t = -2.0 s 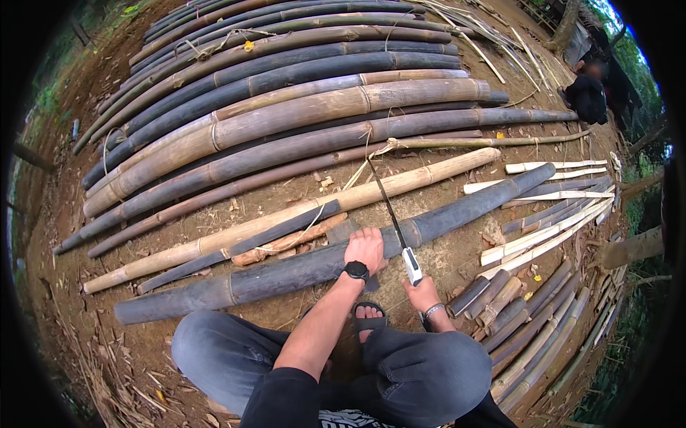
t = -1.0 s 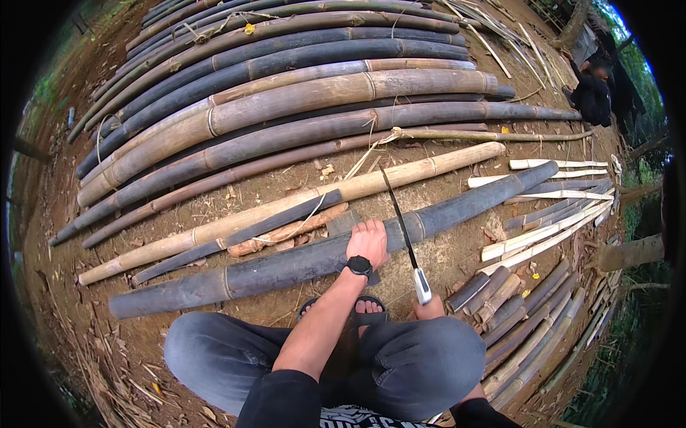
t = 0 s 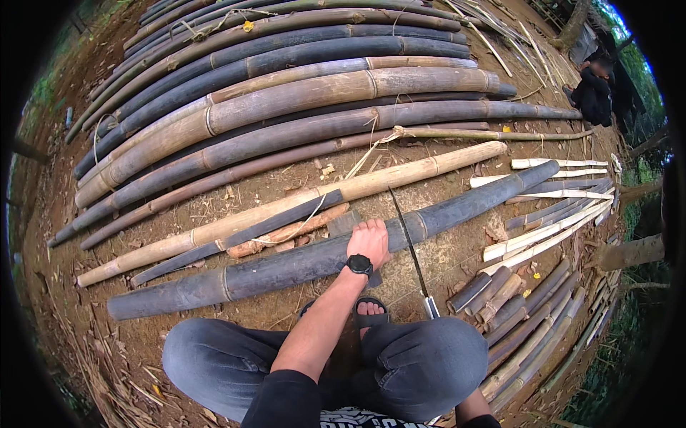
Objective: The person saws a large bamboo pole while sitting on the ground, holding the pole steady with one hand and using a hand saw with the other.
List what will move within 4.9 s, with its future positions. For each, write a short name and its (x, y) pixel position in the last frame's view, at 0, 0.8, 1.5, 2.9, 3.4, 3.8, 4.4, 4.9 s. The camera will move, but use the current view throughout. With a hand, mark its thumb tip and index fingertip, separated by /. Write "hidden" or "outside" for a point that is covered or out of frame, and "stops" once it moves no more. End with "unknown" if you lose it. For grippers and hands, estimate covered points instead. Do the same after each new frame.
hand saw with white and black handle: (426, 294) (421, 285) (410, 259) (413, 273) (409, 256) (410, 263) (410, 259) (412, 267)
right hand: (420, 301)/(425, 302) (414, 308)/(419, 309) (408, 293)/(416, 297) (410, 304)/(414, 306) (409, 296)/(414, 297) (409, 299)/(414, 301) (411, 294)/(416, 295) (406, 299)/(411, 297)

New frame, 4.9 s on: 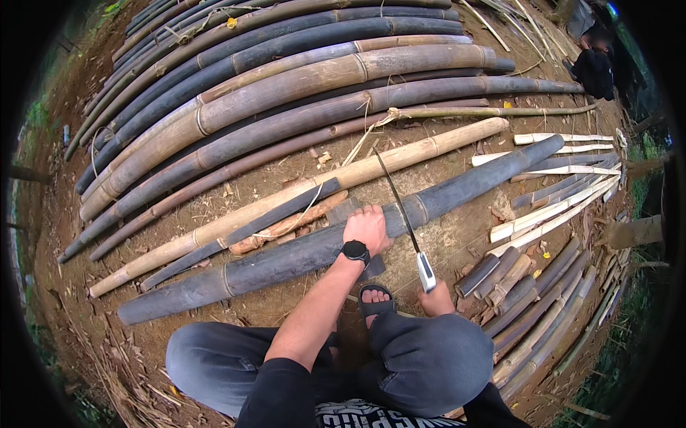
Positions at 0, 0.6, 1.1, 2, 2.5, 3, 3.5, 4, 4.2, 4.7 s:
hand saw with white and black handle: (419, 254) (423, 270) (423, 274) (419, 260) (416, 262) (414, 264) (422, 275) (423, 291) (420, 287) (420, 281)
left hand: (389, 241)/(372, 216) (391, 239)/(374, 214) (394, 242)/(377, 214) (383, 238)/(363, 200) (313, 174)/(300, 135) (276, 320)/(266, 299) (321, 190)/(313, 166) (326, 169)/(318, 147) stops
right hand: (414, 286)/(419, 285) (421, 301)/(427, 300) (423, 305)/(432, 300) (422, 289)/(432, 283) (417, 290)/(430, 283) (416, 292)/(429, 283) (424, 301)/(436, 292) (422, 311)/(434, 302) (421, 310)/(432, 301) (420, 304)/(432, 296)

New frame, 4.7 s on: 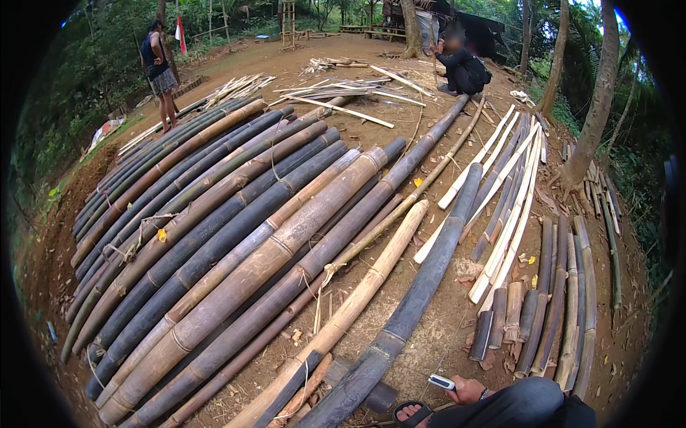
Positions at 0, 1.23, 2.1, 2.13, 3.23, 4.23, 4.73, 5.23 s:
hand saw with white and black handle: (433, 379) (433, 369) (428, 359) (429, 359) (433, 359) (415, 361) (411, 362) (417, 367)
left hand: (296, 354)/(281, 339) outside (367, 383)/(338, 367) (369, 383)/(340, 367) (368, 389)/(341, 370) (363, 390)/(334, 372) (357, 390)/(327, 371) (362, 391)/(334, 372)
right hand: (445, 393)/(451, 381) (442, 384)/(448, 374) (450, 376)/(456, 364) (452, 375)/(458, 363) (464, 373)/(467, 357) (447, 374)/(449, 358) (444, 375)/(443, 362) (439, 386)/(445, 374)

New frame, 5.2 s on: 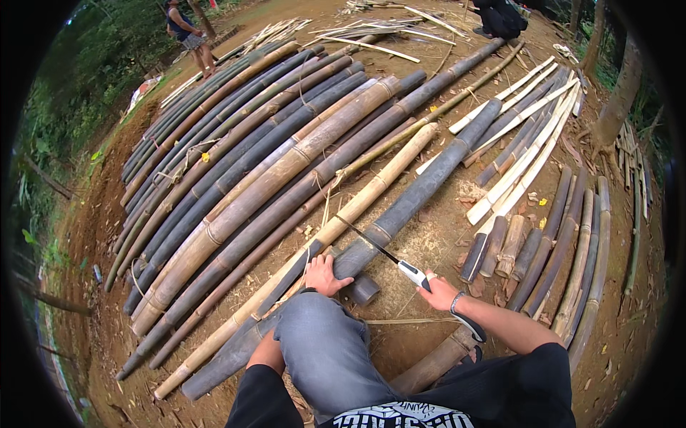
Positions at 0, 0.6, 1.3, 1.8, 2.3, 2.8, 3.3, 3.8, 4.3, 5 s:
hand saw with white and black handle: (402, 265) (451, 268) (437, 252) (449, 260) (472, 242) (459, 257) (457, 253) (457, 254) (455, 257) (451, 258)
right hand: (418, 290)/(429, 281) (475, 293)/(485, 277) (474, 272)/(482, 254) (480, 287)/(491, 269) (486, 281)/(501, 263) (486, 284)/(497, 267) (484, 285)/(493, 267) (486, 287)/(494, 269) stops

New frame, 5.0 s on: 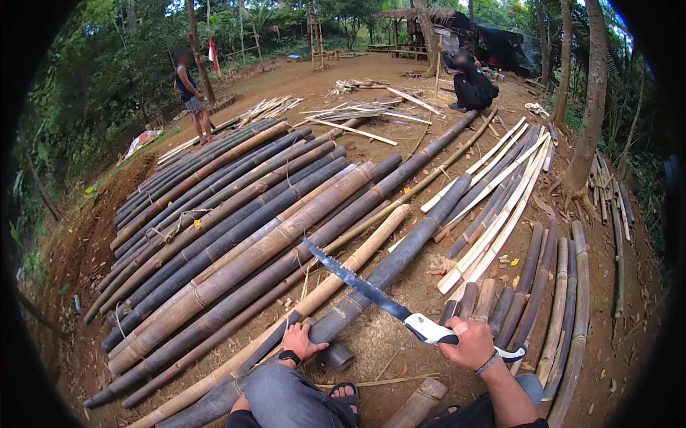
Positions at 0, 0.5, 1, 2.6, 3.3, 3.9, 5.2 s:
hand saw with white and black handle: (411, 320) (409, 324) (405, 333) (409, 336) (410, 329) stops
right hand: (442, 344)/(450, 329) (441, 346)/(448, 332) (438, 353)/(448, 340) (439, 353)/(431, 332) (441, 348)/(438, 333) (441, 348)/(431, 328) (442, 347)/(427, 326)

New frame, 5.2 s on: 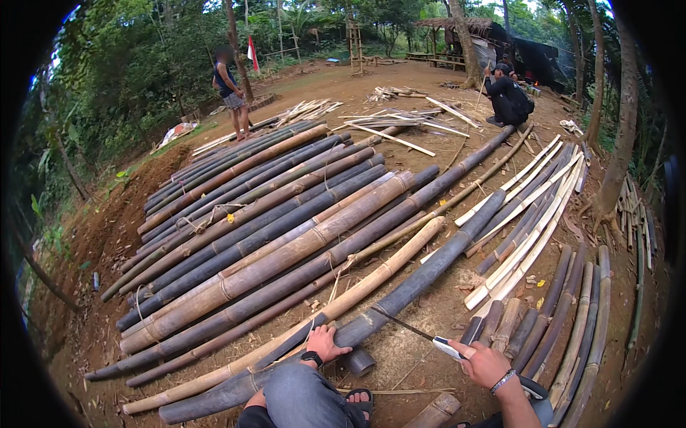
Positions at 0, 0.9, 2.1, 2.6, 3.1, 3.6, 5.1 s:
hand saw with white and black handle: (436, 340) (436, 341) (466, 302) (477, 295) (473, 300) (471, 302) (469, 317)
right hand: (464, 362)/(453, 340) (461, 362)/(451, 341) (480, 339)/(488, 313) (481, 335)/(498, 306) (479, 337)/(491, 311) (476, 341)/(489, 315) (485, 334)/(466, 336)

